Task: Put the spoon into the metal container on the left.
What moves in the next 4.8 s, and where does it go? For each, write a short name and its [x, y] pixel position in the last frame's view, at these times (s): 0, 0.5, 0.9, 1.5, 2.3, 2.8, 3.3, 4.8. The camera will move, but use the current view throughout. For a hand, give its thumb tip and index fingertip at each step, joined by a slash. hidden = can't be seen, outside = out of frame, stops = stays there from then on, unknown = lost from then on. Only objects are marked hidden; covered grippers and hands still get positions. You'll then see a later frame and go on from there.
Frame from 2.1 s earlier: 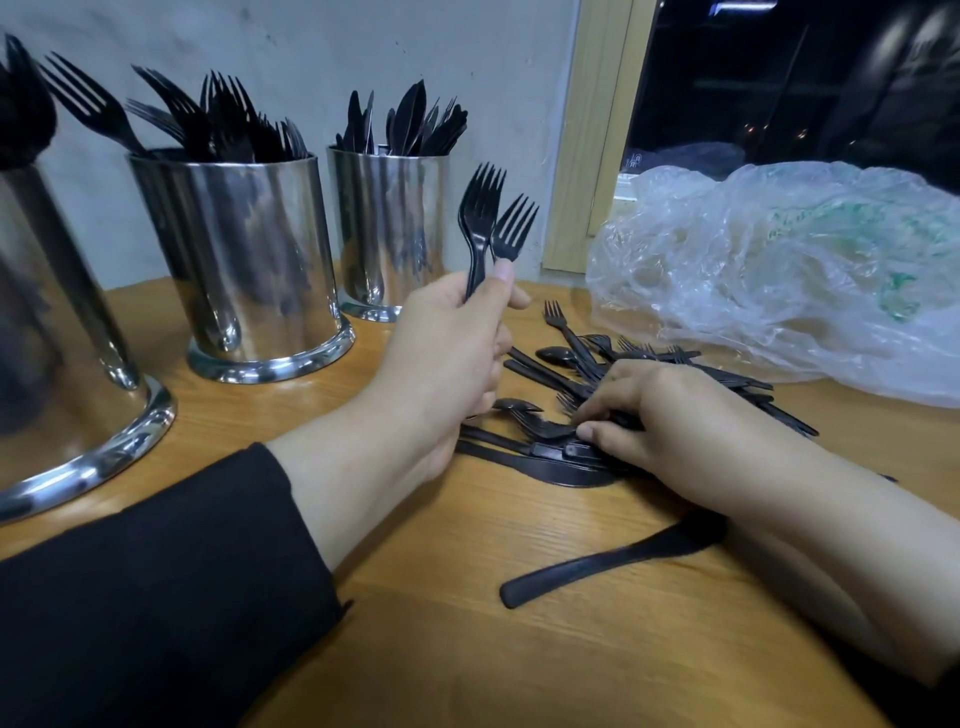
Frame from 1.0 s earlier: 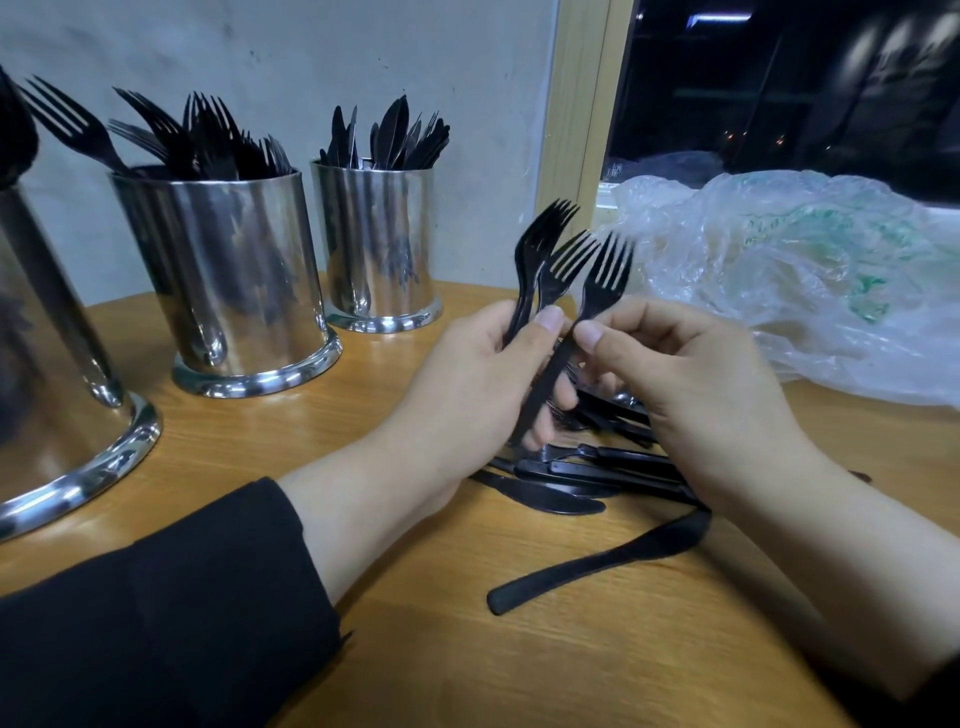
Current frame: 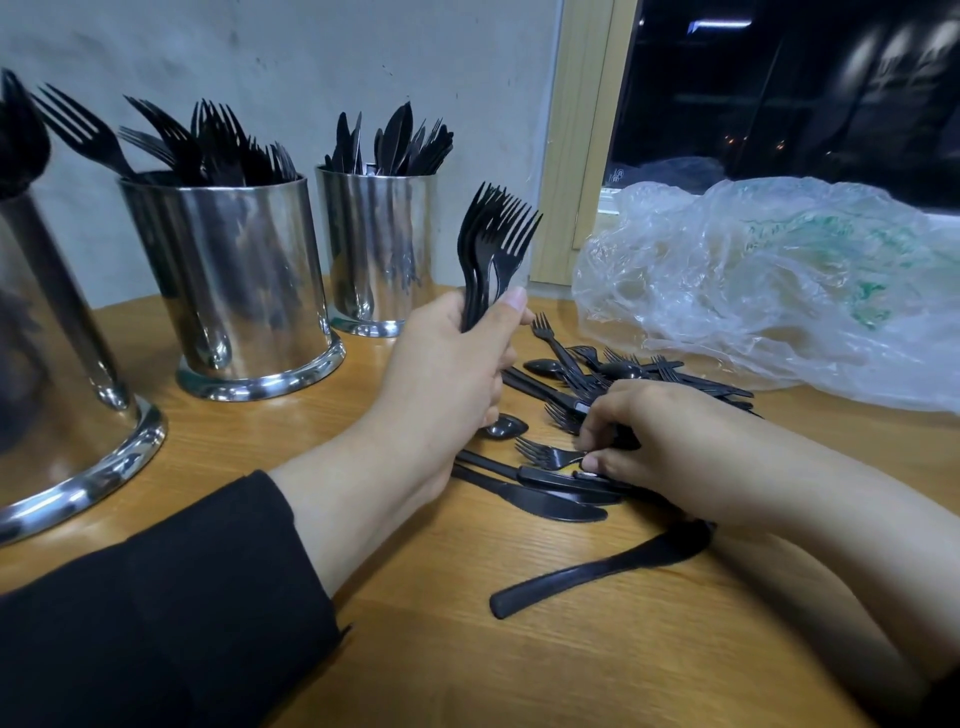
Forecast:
bunch of black plastic forks: [485, 267] [473, 261] [472, 266] [471, 268] [546, 304] [483, 278] [489, 270] [509, 282]
black plastic fork: [573, 458] [588, 423] [578, 443] [570, 445] [590, 312] hidden hidden hidden
black plastic fork: hidden hidden hidden hidden hidden [561, 415] [626, 324] [529, 290]
left hand: [517, 294]/[525, 318] [508, 284]/[532, 322] [505, 287]/[529, 323] [506, 289]/[527, 324] [574, 335]/[586, 366] [514, 301]/[525, 338] [514, 297]/[537, 324] [541, 316]/[545, 335]
right hand: [573, 458]/[578, 456] [594, 348]/[602, 364] [579, 449]/[546, 422] [570, 443]/[551, 417] [598, 305]/[589, 333] [568, 412]/[524, 418] [635, 226]/[622, 209] [578, 374]/[585, 379]

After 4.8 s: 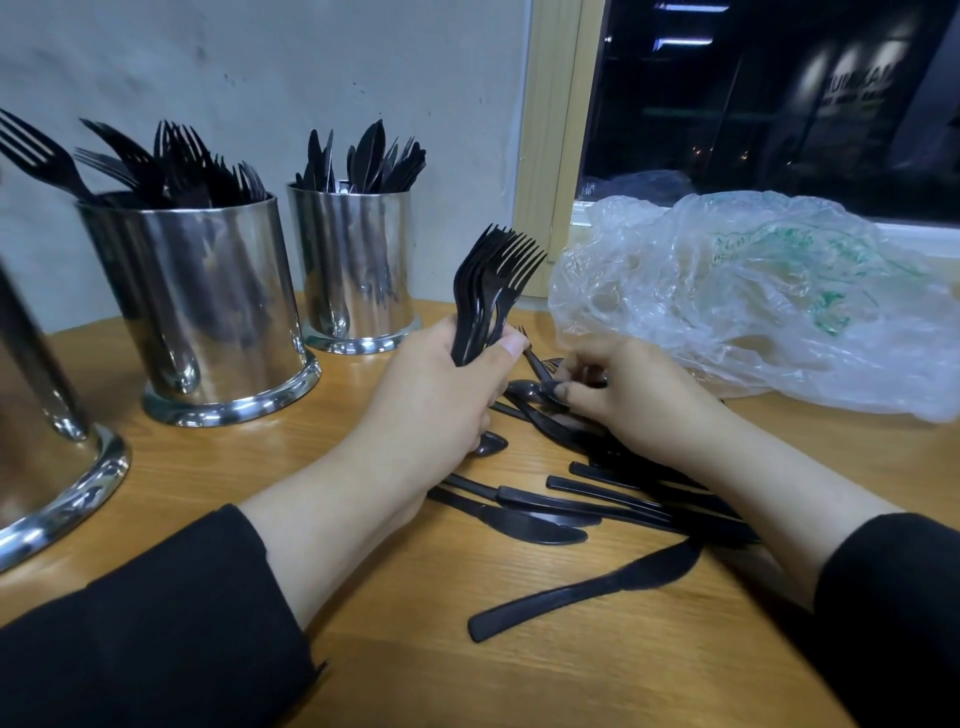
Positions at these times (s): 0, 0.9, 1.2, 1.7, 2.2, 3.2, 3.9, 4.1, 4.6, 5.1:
bunch of black plastic forks: [483, 300] [470, 295] [462, 295] [477, 312] [462, 298] [391, 272] [441, 313] [461, 333] [456, 324] [440, 313]
bunch of black plastic spoons: hidden [671, 483] [659, 480] [638, 464] [684, 338] [441, 278] [498, 318] [522, 350] [511, 336] [487, 317]
black plastic spoon: [486, 444] [486, 444] [486, 444] [486, 444] [486, 444] [455, 413] [500, 388] [509, 380] [510, 336] hidden
left hand: [515, 334]/[520, 352] [514, 314]/[518, 327] [516, 329]/[487, 377] [514, 341]/[514, 383] [497, 324]/[515, 371] [416, 307]/[423, 308] [458, 338]/[463, 343] [482, 362]/[487, 367] [476, 360]/[482, 370] [459, 340]/[467, 344]
right hand: [555, 388]/[562, 393] [662, 437]/[613, 439] [696, 482]/[626, 471] [656, 465]/[620, 440] [694, 304]/[680, 336] [507, 399]/[488, 389] [541, 356]/[543, 292] [556, 338]/[564, 283] [566, 328]/[560, 328] [533, 386]/[526, 378]

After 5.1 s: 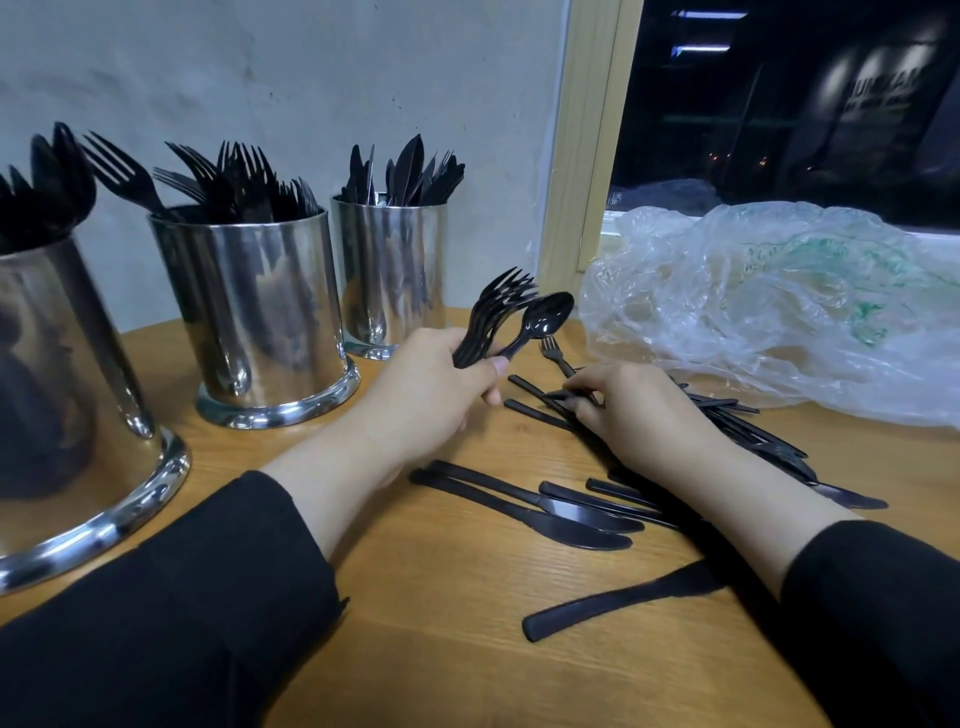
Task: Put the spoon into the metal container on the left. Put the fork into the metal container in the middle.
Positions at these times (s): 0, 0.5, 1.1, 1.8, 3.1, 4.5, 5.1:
bunch of black plastic forks: [486, 323] [500, 319] [553, 342] [548, 337] [550, 340] outside outside
bunch of black plastic spoons: [531, 327] [548, 320] [594, 325] [600, 328] [602, 333] [282, 163] outside
black plastic spoon: [570, 398] [649, 343] [606, 373] [600, 336] hidden hidden hidden
black plastic spoon: hidden hidden hidden [627, 408] [604, 371] hidden hidden
left hand: [504, 349]/[511, 353] [521, 348]/[529, 351] [586, 384]/[601, 379] [570, 369]/[581, 374] [579, 377]/[589, 366] outside outside
right hand: [571, 394]/[562, 386] [667, 297]/[654, 306] [634, 325]/[620, 328] [638, 408]/[624, 382] [640, 324]/[643, 300] [172, 8]/[304, 73] outside

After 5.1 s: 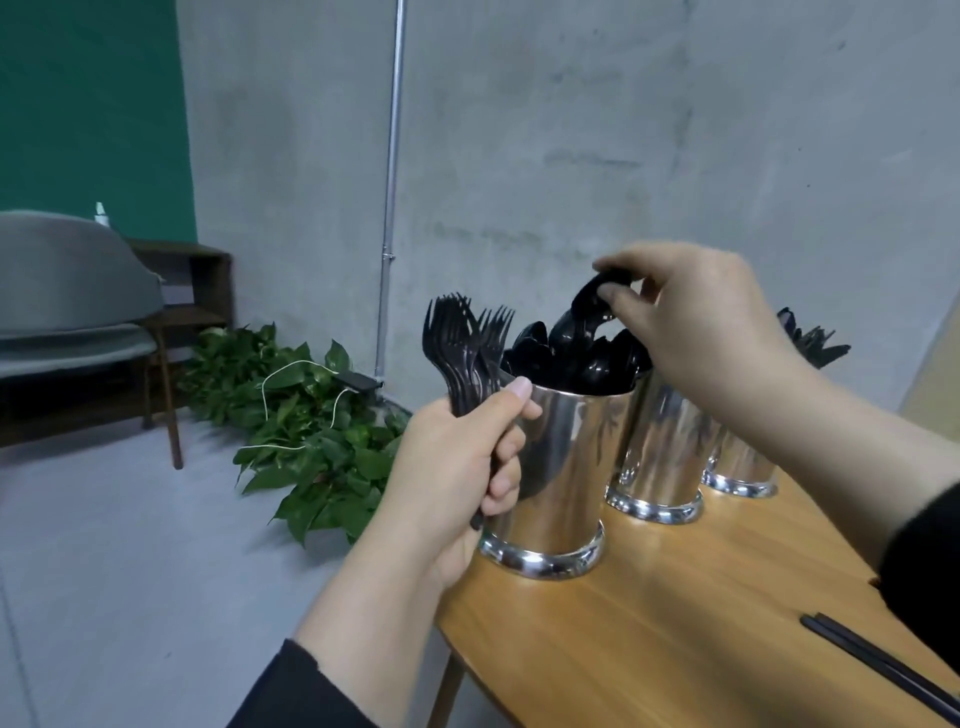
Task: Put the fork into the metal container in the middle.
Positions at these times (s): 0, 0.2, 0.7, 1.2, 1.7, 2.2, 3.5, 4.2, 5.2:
bunch of black plastic forks: [468, 375] [479, 375] [551, 391] [779, 460] [838, 439] [824, 262] [677, 325] stops
bunch of black plastic spoons: [591, 308] [574, 341] [572, 342] [571, 343] [571, 343] [571, 343] [571, 343] hidden hidden
bunch of black plastic knives: [885, 663] [885, 663] [885, 663] [885, 663] [885, 663] [885, 663] [885, 663] [938, 722] outside
left hand: [524, 387]/[534, 417] [529, 393]/[541, 423] [618, 415]/[629, 458] [878, 526]/[866, 573] [888, 487]/[845, 496] [728, 401]/[734, 350] [927, 575]/[946, 552] outside/[950, 713] outside
right hand: [610, 281]/[595, 264] [595, 318]/[589, 322] [609, 337]/[595, 335] [851, 396]/[813, 449] [851, 379]/[852, 393] [859, 192]/[857, 198] outside outside outside

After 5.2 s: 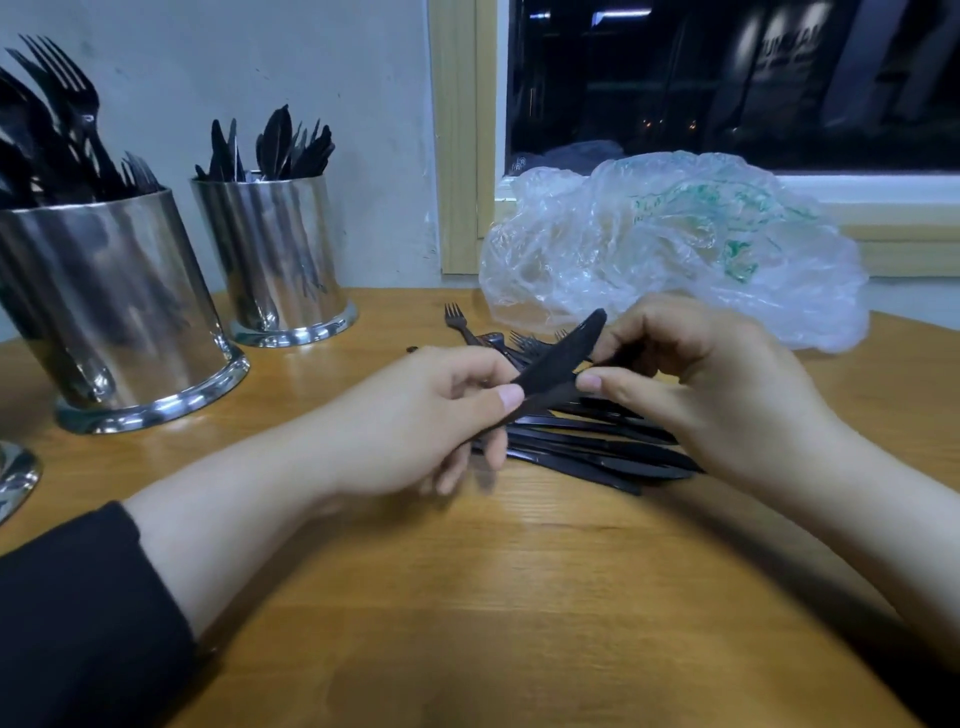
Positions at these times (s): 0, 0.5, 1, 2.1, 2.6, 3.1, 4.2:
bunch of black plastic knives: [543, 371] [463, 326] [471, 312] [504, 328] [490, 318] [534, 357] [479, 322]
black plastic knife: [558, 395] [472, 325] hidden hidden hidden hidden hidden
black plastic knife: [562, 464] [534, 462] [538, 472] [525, 328] hidden hidden hidden
black plastic knife: hidden [555, 457] [555, 457] [537, 471] [544, 440] [540, 407] [506, 311]
black plastic knife: hidden hidden [560, 441] [560, 441] [560, 441] [560, 441] [582, 409]
left hand: [521, 388]/[520, 422] [460, 364]/[472, 383] [462, 354]/[483, 378] [493, 363]/[470, 402] [480, 358]/[467, 398] [503, 377]/[497, 392] [487, 362]/[485, 411]
right hand: [579, 385]/[598, 373] [570, 483]/[595, 458] [600, 479]/[616, 469] [586, 467]/[611, 462] [582, 451]/[594, 456] [583, 391]/[599, 404] [631, 434]/[645, 442]

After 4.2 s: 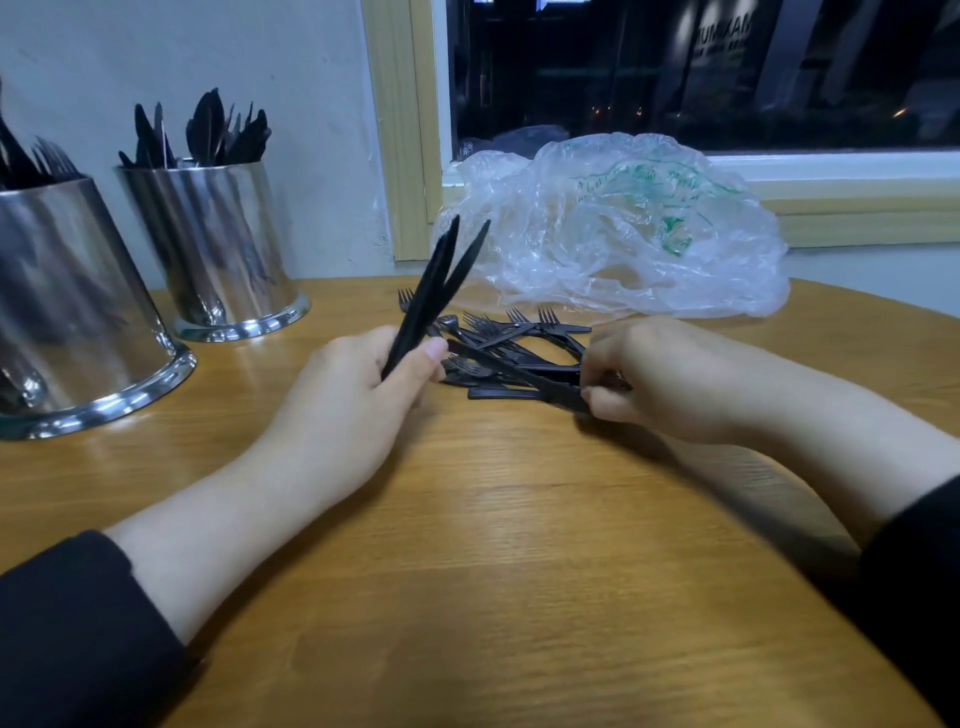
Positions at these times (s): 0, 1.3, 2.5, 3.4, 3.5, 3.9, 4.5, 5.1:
bunch of black plastic knives: [427, 300] [410, 296] [465, 340] [434, 296] [470, 327] [429, 316] [325, 280] [239, 230]
black plastic knife: [533, 380] [433, 288] hidden hidden hidden hidden hidden hidden
black plastic knife: [533, 395] [547, 404] [525, 379] [462, 276] hidden hidden hidden hidden
black plastic knife: hidden hidden [549, 406] [504, 405] [496, 409] [466, 326] hidden hidden
left hand: [434, 336]/[436, 385] [427, 337]/[403, 378] [465, 370]/[457, 403] [438, 336]/[449, 375] [462, 362]/[460, 400] [454, 345]/[438, 377] [354, 308]/[342, 343] [255, 284]/[246, 276]
right hand: [577, 398]/[591, 405] [573, 404]/[580, 395] [559, 327]/[552, 357] [550, 421]/[566, 416] [529, 410]/[547, 411] [560, 210]/[519, 201] [300, 143]/[296, 146] [209, 193]/[236, 239]

